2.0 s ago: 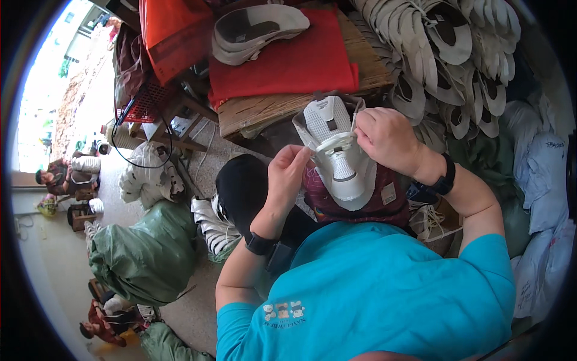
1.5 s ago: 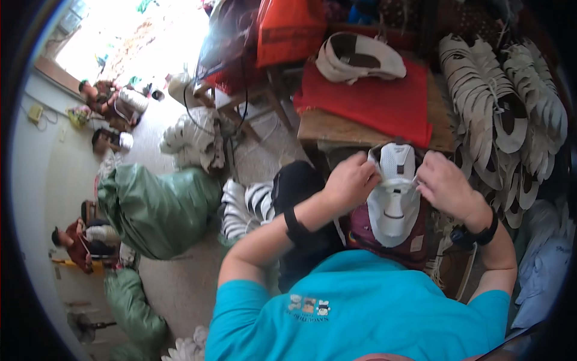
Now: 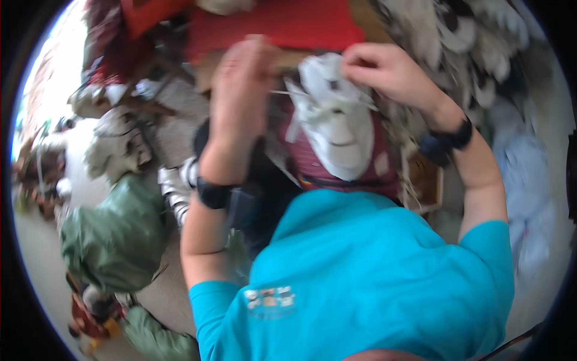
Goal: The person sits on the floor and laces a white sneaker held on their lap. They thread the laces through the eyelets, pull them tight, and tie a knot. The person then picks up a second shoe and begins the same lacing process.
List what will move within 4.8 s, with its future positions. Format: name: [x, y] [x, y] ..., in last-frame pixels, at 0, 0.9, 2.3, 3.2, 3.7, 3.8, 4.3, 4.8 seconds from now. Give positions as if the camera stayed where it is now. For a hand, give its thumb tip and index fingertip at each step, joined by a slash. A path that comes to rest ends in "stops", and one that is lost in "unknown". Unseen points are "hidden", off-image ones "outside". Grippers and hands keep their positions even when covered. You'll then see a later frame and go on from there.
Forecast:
white sneaker upper with laces: [335, 119] [342, 120] [353, 111] [347, 103] [342, 105] [341, 104] [343, 104] [341, 125]
white shoelace: [328, 105] [333, 107] [330, 110] [350, 103] [347, 104] [347, 104] [349, 105] [342, 113]
left hand: [263, 45]/[274, 54] [314, 88]/[315, 83] [304, 101]/[298, 95] [316, 102]/[312, 100] [315, 98]/[311, 96] [315, 99]/[313, 96] [322, 95]/[320, 92] [318, 92]/[317, 88]
right hand: [349, 73]/[347, 73] [339, 82]/[339, 75] [282, 70]/[277, 65] [330, 170]/[327, 168] [328, 169]/[324, 166] [326, 166]/[322, 162] [329, 157]/[326, 152] [349, 86]/[348, 79]

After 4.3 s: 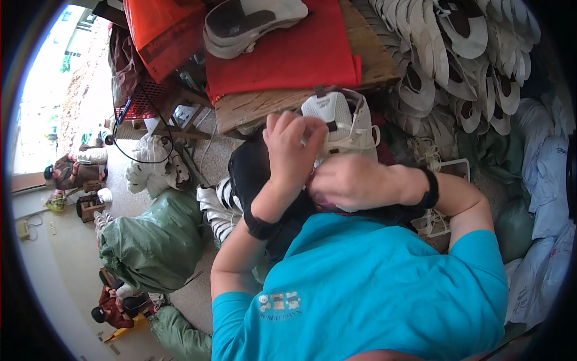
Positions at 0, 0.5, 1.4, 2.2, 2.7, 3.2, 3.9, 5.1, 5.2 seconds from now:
white sneaker upper with laces: [343, 137] [343, 158] [339, 149] [340, 151] stops
white shoelace: [347, 138] [341, 147] [332, 126] [332, 135] [331, 138] [333, 137] [333, 138] [336, 139] [339, 140]
left hand: [320, 131]/[317, 129] [317, 128]/[316, 124] [218, 124]/[214, 126] [304, 146]/[303, 142] [308, 153]/[310, 137] [309, 154]/[315, 145] [314, 154]/[317, 148] [325, 162]/[323, 150] [335, 161]/[329, 147]
right hand: [327, 193]/[323, 188] [345, 119]/[344, 113] [487, 58]/[483, 61] [342, 114]/[343, 106] [337, 121]/[339, 114] [339, 114]/[340, 108] [337, 117]/[338, 110] [347, 120]/[348, 113] [348, 120]/[348, 114]

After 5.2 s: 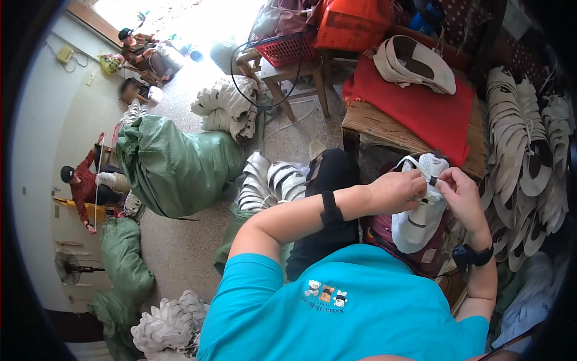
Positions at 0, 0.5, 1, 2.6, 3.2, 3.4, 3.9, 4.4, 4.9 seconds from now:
left hand: [414, 204]/[419, 192] [412, 192]/[415, 187] [403, 190]/[406, 184] [411, 169]/[412, 160] [395, 156]/[396, 151] [400, 185]/[399, 184] [415, 172]/[413, 165] [422, 192]/[419, 183] [395, 163]/[391, 174]
right hand: [442, 182]/[443, 179] [442, 181]/[443, 177] [441, 181]/[443, 177] [447, 192]/[452, 180] [457, 181]/[457, 194] [459, 186]/[460, 188] [442, 186]/[447, 179] [439, 182]/[442, 184] [454, 181]/[453, 193]

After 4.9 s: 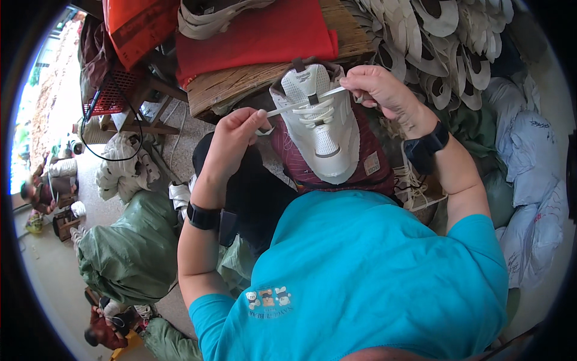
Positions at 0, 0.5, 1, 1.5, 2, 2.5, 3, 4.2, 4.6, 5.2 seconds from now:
white shoelace: [315, 108] [315, 108] [314, 108] [313, 108] [314, 109] [315, 109] [314, 107] [309, 110] [303, 107] [316, 101]
left hand: [262, 112]/[268, 124] [242, 115]/[249, 114] [150, 149]/[147, 141] [238, 105]/[244, 99] [280, 113]/[282, 120] [279, 112]/[275, 118] [281, 112]/[284, 93] [323, 44]/[328, 54] [245, 8]/[273, 14] [252, 98]/[255, 89]
right hand: [342, 79]/[350, 91] [376, 78]/[370, 80] [463, 71]/[458, 64] [351, 81]/[346, 77] [344, 89]/[346, 88] [341, 94]/[335, 81] [343, 87]/[340, 80] [330, 24]/[328, 23] [287, 43]/[262, 49] [366, 52]/[354, 60]

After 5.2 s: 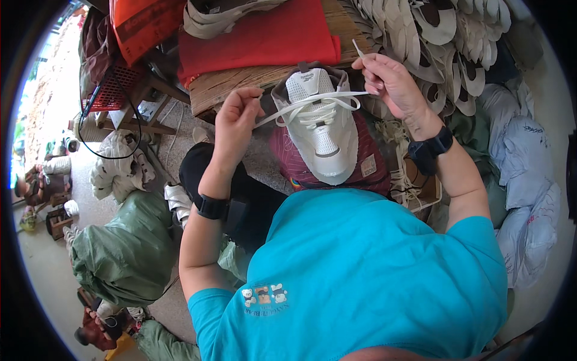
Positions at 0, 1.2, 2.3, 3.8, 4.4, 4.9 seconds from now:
white sneaker upper with laces: [322, 125] [314, 127] [322, 129] [219, 3] outside outside
green woven sack: [234, 262] hidden hidden [226, 274] [252, 275] [236, 283]
left hand: [255, 100]/[259, 91] [274, 106]/[277, 99] [293, 88]/[286, 79] [222, 214]/[219, 213] [267, 239]/[264, 241] [237, 210]/[239, 215]
right hand: [368, 59]/[356, 66] [347, 81]/[344, 72] [340, 75]/[325, 77] outside [313, 35]/[303, 29] [294, 63]/[289, 61]

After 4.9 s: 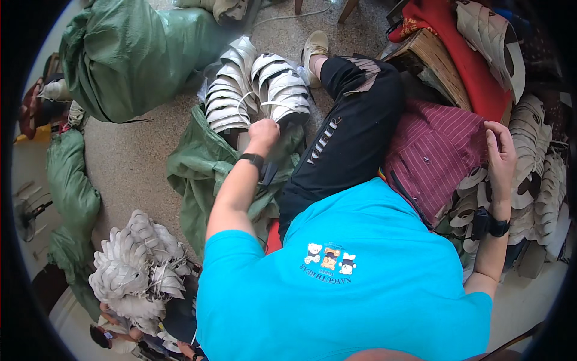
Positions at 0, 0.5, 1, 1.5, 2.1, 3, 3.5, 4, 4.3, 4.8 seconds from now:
stack of white sneaker uppers: [281, 97] [202, 65] [433, 96] [524, 118] [514, 69] stops
white unlaced sneaker upper: hidden hidden hidden [450, 104] [495, 174] [466, 170] [459, 173] [441, 170] [445, 163] [442, 160]
white sneaker upper with brown lining: hidden hidden hidden hidden [457, 91] [459, 53] stops
left hand: [276, 123]/[270, 128] [171, 117]/[190, 125] [382, 81]/[352, 104] [450, 105]/[445, 86] [455, 106]/[455, 96] [464, 155]/[482, 110] [461, 172]/[492, 142] [447, 156]/[461, 123] [446, 158]/[457, 111] [441, 164]/[449, 109]
right hand: [490, 131]/[488, 124] [427, 108]/[422, 97] [463, 112]/[451, 96] [553, 173]/[550, 155] [497, 157]/[489, 146] [456, 183]/[440, 161] [475, 165]/[483, 154] [465, 157]/[470, 146] [459, 168]/[454, 160] [398, 225]/[397, 227]

